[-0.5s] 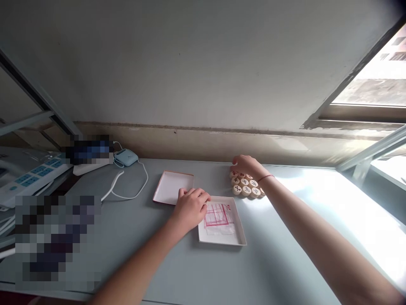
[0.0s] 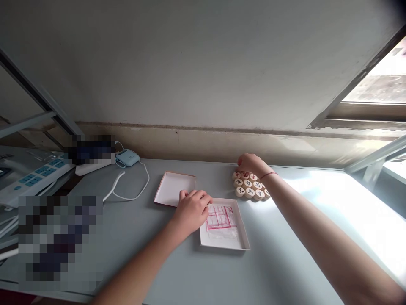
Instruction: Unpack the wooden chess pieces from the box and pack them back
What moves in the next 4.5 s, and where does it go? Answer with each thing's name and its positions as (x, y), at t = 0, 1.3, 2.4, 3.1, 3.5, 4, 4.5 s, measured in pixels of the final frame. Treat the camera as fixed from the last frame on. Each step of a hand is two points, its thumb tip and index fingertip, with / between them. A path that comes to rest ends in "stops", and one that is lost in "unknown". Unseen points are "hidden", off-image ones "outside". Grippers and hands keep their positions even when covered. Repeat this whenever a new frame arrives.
round wooden chess piece with red character: (243, 164) (226, 196) (215, 205) stops
round wooden chess piece with red character: hidden (253, 170) (253, 170) (253, 170) (253, 170) (250, 166) (245, 162)
left hand: (203, 206)/(210, 207) (211, 200)/(219, 195) (207, 207)/(212, 204) (211, 207)/(212, 204) (212, 208)/(217, 202) (210, 208)/(214, 203) (211, 209)/(214, 204)
right hand: (240, 171)/(238, 167) (225, 197)/(224, 194) (219, 207)/(214, 207) (218, 209)/(216, 205) (254, 181)/(251, 183) (247, 168)/(247, 165) (242, 166)/(241, 163)

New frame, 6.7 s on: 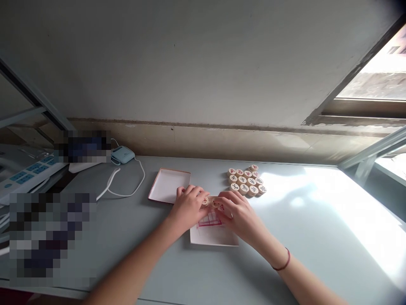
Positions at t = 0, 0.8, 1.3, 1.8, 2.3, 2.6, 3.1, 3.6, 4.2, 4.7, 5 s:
round wooden chess piece with red character: (255, 168) (255, 168) (253, 169) (227, 196) (237, 192) (227, 201) (222, 201) (221, 198) stops
round wooden chess piece with red character: (232, 171) (232, 171) (232, 171) (232, 171) (232, 171) (232, 171) (232, 171) (232, 171) (229, 171) (212, 176) (208, 197)
left hand: (210, 205)/(210, 197) (215, 206)/(216, 199) (214, 207)/(215, 200) (224, 205)/(230, 192) (224, 208)/(223, 209) (221, 208)/(220, 204) (195, 205)/(196, 202) (198, 203)/(202, 193) (196, 198)/(198, 188) (201, 200)/(203, 186) (203, 206)/(208, 198)
right hand: (220, 206)/(214, 205) (257, 163)/(256, 163) (250, 167)/(253, 170) (223, 202)/(221, 197) (234, 194)/(234, 190) (229, 204)/(228, 202) (225, 203)/(219, 204) (222, 202)/(221, 201) (229, 171)/(230, 168) (211, 179)/(211, 174) (207, 201)/(207, 196)

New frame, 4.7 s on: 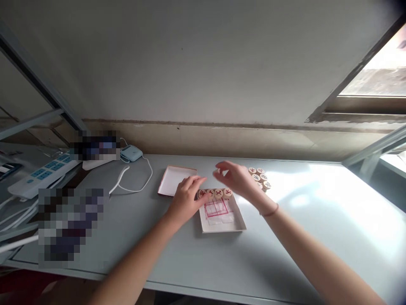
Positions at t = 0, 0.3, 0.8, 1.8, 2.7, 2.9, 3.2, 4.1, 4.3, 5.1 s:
round wooden chess piece with red character: (218, 171) (215, 189) (225, 184) (207, 205) (204, 201) stops
round wooden chess piece with red character: (245, 168) (245, 168) (245, 168) (245, 168) (244, 167) (244, 167) (244, 166) (231, 182) (227, 188) (214, 200)
left hand: (208, 193)/(209, 181) (210, 198)/(215, 191) (206, 207)/(205, 208) (196, 191)/(197, 195) (203, 191)/(202, 185) (201, 189)/(200, 185) (200, 188)/(200, 185) (211, 203)/(215, 203) (215, 206)/(216, 208) (214, 206)/(214, 190)
right hand: (217, 174)/(216, 170) (214, 193)/(214, 189) (223, 188)/(222, 184) (209, 209)/(204, 210) (240, 166)/(241, 165) (240, 169)/(241, 168) (242, 168)/(242, 166) (229, 184)/(227, 182) (226, 192)/(223, 187) (219, 204)/(217, 207)

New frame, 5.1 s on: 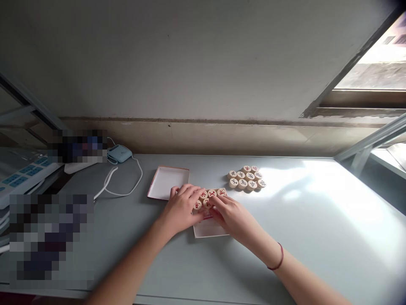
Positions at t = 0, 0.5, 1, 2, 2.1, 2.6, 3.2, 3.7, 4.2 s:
round wooden chess piece with red character: (247, 169) (247, 169) (247, 163) (220, 193) (219, 194) (227, 191) (216, 203) stops
round wooden chess piece with red character: (254, 169) (254, 169) (254, 169) (254, 169) (254, 169) (254, 169) (254, 169) (254, 165) (256, 160)
left hand: (207, 209)/(207, 192) (210, 212)/(208, 191) (211, 207)/(214, 191) (221, 202)/(224, 188) (219, 202)/(223, 191) (218, 210)/(216, 212) (214, 210)/(211, 190) (211, 209)/(212, 191) (216, 209)/(214, 191)
right hand: (213, 207)/(210, 210) (216, 205)/(214, 202) (244, 164)/(245, 162) (218, 197)/(217, 194) (219, 197)/(218, 194) (226, 194)/(223, 191) (219, 207)/(216, 208) (250, 164)/(253, 165) (252, 161)/(253, 165)

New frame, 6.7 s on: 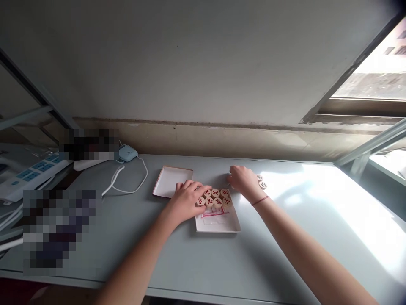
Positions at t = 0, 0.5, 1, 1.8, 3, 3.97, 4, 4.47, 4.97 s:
round wooden chess piece with black character: (232, 176) (214, 189) (218, 193) (203, 211) hidden (201, 210) stops
round wooden chess piece with black character: (243, 176) (243, 176) (243, 176) (243, 176) (211, 199) (211, 211) stops
round wooden chess piece with black character: (252, 177) (252, 177) (252, 177) (252, 177) (252, 177) (252, 177) (252, 177) (243, 181) (231, 187)
left hand: (206, 207)/(212, 188) (212, 199)/(219, 189) (201, 215)/(200, 215) (195, 198)/(197, 200) (213, 209)/(217, 192) (205, 214)/(204, 214) (205, 213)/(204, 214) (206, 218)/(207, 212) (207, 209)/(209, 202)
right hand: (235, 176)/(232, 179) (213, 191)/(212, 189) (218, 199)/(213, 193) (205, 212)/(201, 210) (210, 202)/(206, 197) (213, 216)/(211, 219) (213, 215)/(210, 218) (239, 177)/(238, 176) unknown

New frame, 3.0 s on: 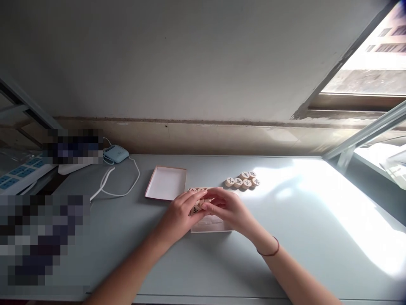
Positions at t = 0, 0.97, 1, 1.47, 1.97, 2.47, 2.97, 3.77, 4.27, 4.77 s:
round wooden chess piece with black character: (205, 200) (205, 212) (205, 212) (205, 210) (205, 210) (205, 210) (205, 210) (205, 210) (205, 210) hidden
round wooden chess piece with black character: (245, 175) (245, 175) (245, 175) (236, 180) (225, 186) (210, 195) (224, 190) (215, 210) (215, 210) hidden
left hand: (207, 209)/(211, 193) (199, 214)/(199, 215) (199, 214)/(198, 215) (200, 219)/(201, 212) (201, 210)/(203, 202) (209, 209)/(212, 194) (220, 216)/(219, 219) (206, 209)/(206, 207) (206, 210)/(207, 208) (214, 203)/(217, 203)
right hand: (203, 203)/(200, 197) (208, 216)/(205, 220) (208, 215)/(205, 218) (233, 176)/(232, 174) unknown

